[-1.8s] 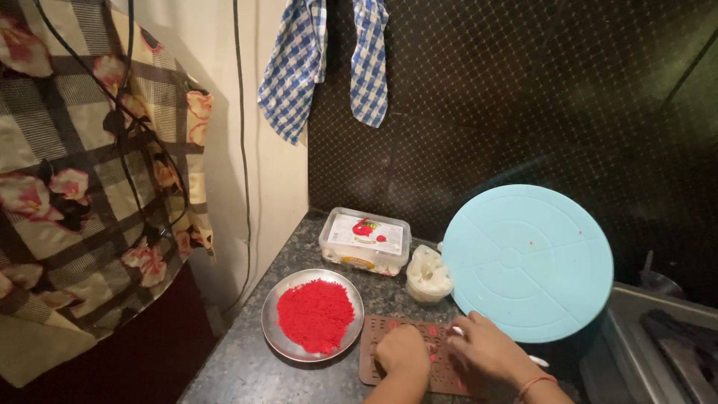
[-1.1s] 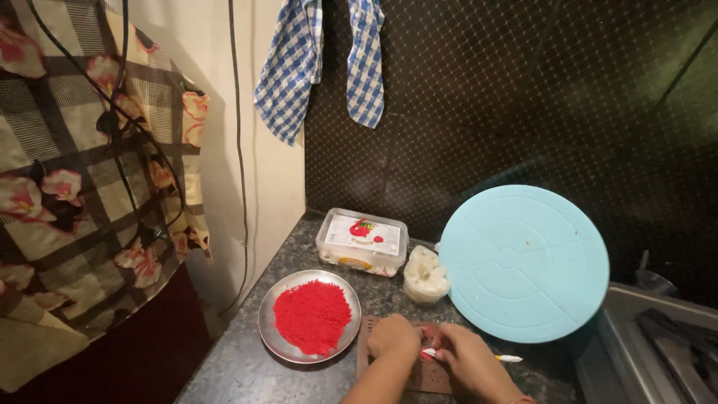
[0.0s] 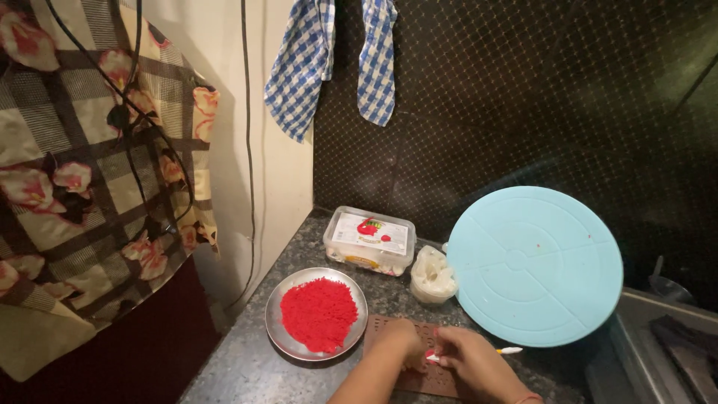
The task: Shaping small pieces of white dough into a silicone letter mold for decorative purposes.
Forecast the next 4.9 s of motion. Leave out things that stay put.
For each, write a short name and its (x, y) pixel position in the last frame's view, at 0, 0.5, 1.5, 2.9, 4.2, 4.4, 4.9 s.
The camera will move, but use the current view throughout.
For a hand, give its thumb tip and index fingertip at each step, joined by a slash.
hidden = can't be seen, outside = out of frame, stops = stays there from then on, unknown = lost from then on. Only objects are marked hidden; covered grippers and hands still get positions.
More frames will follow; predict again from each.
left hand: (422, 372)/(410, 363) (433, 365)/(409, 340) (419, 349)/(409, 338) (419, 353)/(411, 339) (422, 355)/(410, 339) (420, 354)/(410, 338) (422, 367)/(408, 342)
right hand: (433, 362)/(442, 348) (439, 350)/(439, 346) (441, 346)/(439, 334) (440, 351)/(442, 347) stops

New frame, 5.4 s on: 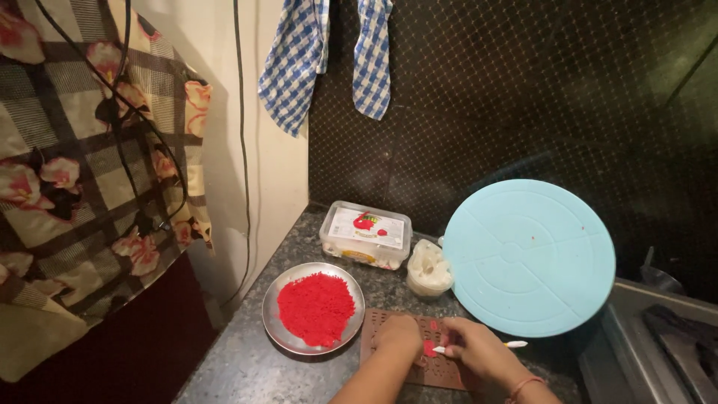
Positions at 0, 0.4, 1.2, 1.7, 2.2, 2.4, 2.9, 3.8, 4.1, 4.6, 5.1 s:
white and yellow modelling tool: (480, 347) (480, 347) (480, 347) (471, 344) (451, 322) (451, 322) (454, 324) (454, 328) (454, 324) (472, 352) (452, 330)
left hand: (420, 358)/(407, 337) (418, 356)/(407, 339) (416, 351)/(406, 336) (417, 353)/(406, 337) (420, 357)/(406, 337) (420, 357)/(406, 337) (409, 326)/(404, 330) (419, 337)/(409, 332) (430, 361)/(412, 340) (411, 345)/(409, 339) (413, 350)/(409, 343)
right hand: (446, 353)/(447, 342) (445, 351)/(448, 341) (442, 348)/(440, 332) (433, 333)/(434, 329) (431, 343)/(441, 333) (432, 343)/(451, 335) (432, 336)/(449, 337) (440, 346)/(446, 340) (434, 349)/(452, 339) (427, 359)/(430, 339) (438, 350)/(440, 338)

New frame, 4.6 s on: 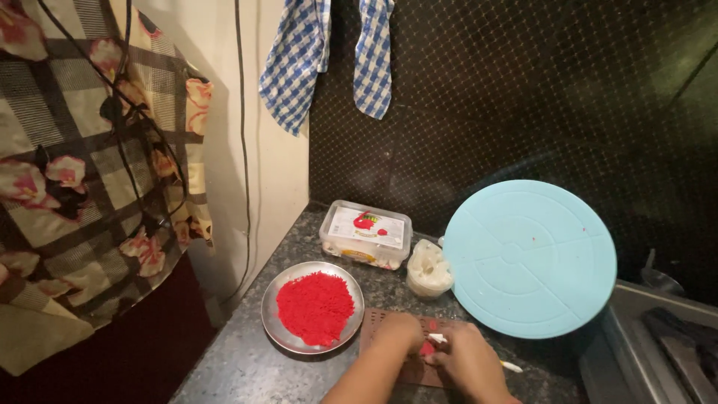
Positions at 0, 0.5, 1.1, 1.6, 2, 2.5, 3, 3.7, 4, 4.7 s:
white and yellow modelling tool: (475, 352) (455, 331) (445, 323) (446, 332) (482, 354) (484, 362) (478, 357) (477, 354) (477, 352) (456, 334)
left hand: (413, 345)/(411, 338) (415, 350)/(411, 342) (408, 330)/(401, 327) (426, 346)/(406, 330) (411, 329)/(402, 324) (424, 346)/(408, 356) (419, 362)/(408, 363) (418, 366)/(406, 352) (417, 365)/(404, 352) (419, 341)/(409, 334)
right hand: (429, 359)/(432, 339) (441, 350)/(443, 339) (435, 357)/(442, 323) (455, 337)/(443, 334) (444, 362)/(449, 346) (446, 350)/(449, 352) (440, 350)/(446, 350) (435, 348)/(446, 337) (436, 340)/(447, 335) (434, 352)/(454, 344)

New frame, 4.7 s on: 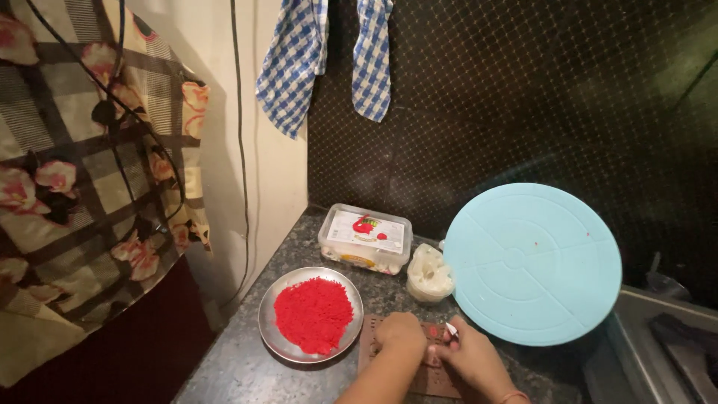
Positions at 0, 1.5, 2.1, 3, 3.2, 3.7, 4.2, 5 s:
white and yellow modelling tool: (454, 332) (488, 371) (484, 375) (483, 382) (482, 379) (481, 383) (468, 355) (483, 381)
left hand: (418, 340)/(408, 333) (417, 338)/(404, 326) (421, 347)/(401, 327) (426, 354)/(400, 331) (426, 348)/(401, 329) (415, 336)/(401, 327) (432, 345)/(402, 328) (418, 344)/(401, 329)
right hand: (432, 350)/(452, 342) (451, 375)/(435, 352) (450, 391)/(426, 353) (451, 399)/(425, 366) (450, 396)/(431, 360) (448, 397)/(435, 364) (460, 368)/(455, 346) (449, 390)/(440, 362)

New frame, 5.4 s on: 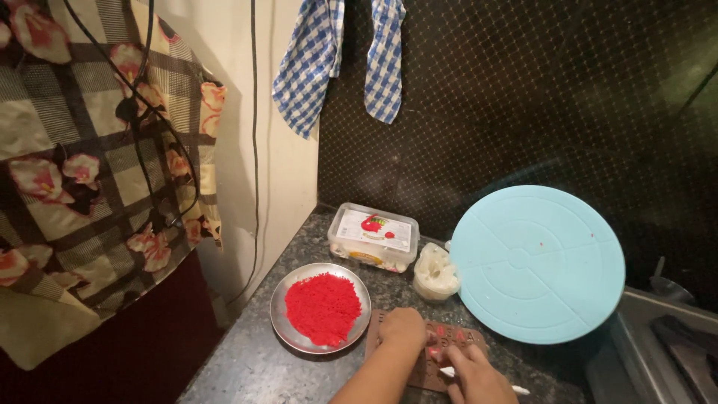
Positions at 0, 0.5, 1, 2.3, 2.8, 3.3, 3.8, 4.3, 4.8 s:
white and yellow modelling tool: (485, 380) (476, 347) (505, 309) (494, 291) (487, 369) (476, 319) (499, 285) (509, 287) (501, 291)
small piece of red dough: (434, 353) (434, 353) (472, 309) (473, 287) (469, 289) (465, 290) (461, 292) (470, 291) (460, 291)
left hand: (429, 338)/(410, 327) (434, 333)/(409, 325) (454, 295)/(455, 308) (448, 284)/(460, 289) (412, 294)/(413, 306) (427, 301)/(434, 299) (451, 287)/(461, 293) (463, 281)/(468, 293) (457, 286)/(461, 298)
right hand: (455, 389)/(444, 356) (462, 360)/(461, 339) (474, 309)/(472, 306) (471, 286)/(473, 280) (462, 364)/(446, 333) (455, 321)/(459, 316) (465, 293)/(469, 283) (471, 293)/(474, 287) (469, 293)/(472, 289)

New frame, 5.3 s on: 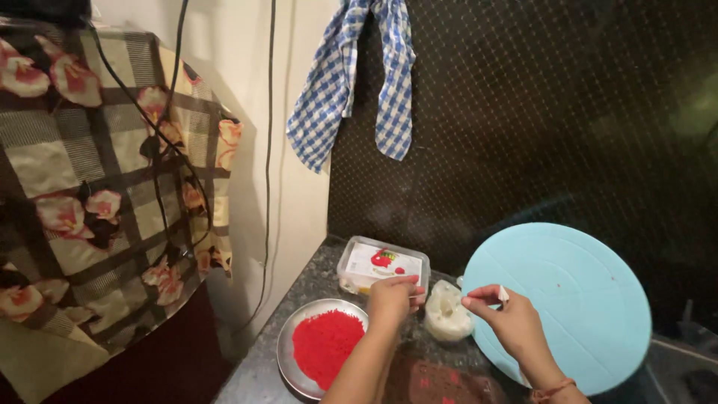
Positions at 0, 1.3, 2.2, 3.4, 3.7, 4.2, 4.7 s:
white and yellow modelling tool: (504, 296) (406, 258) (412, 232) (518, 365) (513, 377) (506, 375) (499, 385)
small piece of red dough: (466, 301) (370, 251) (369, 244) (376, 260) stops
left hand: (411, 287)/(418, 280) (362, 256)/(366, 251) (376, 249)/(376, 254) outside/(478, 379) (476, 382)/(470, 374) (476, 382)/(471, 372) (480, 374)/(477, 368)
right hand: (468, 302)/(473, 300) (375, 254)/(380, 247) (400, 232)/(398, 233) (490, 368)/(498, 378) (493, 384)/(494, 376) (491, 381)/(495, 374) (490, 384)/(489, 377)

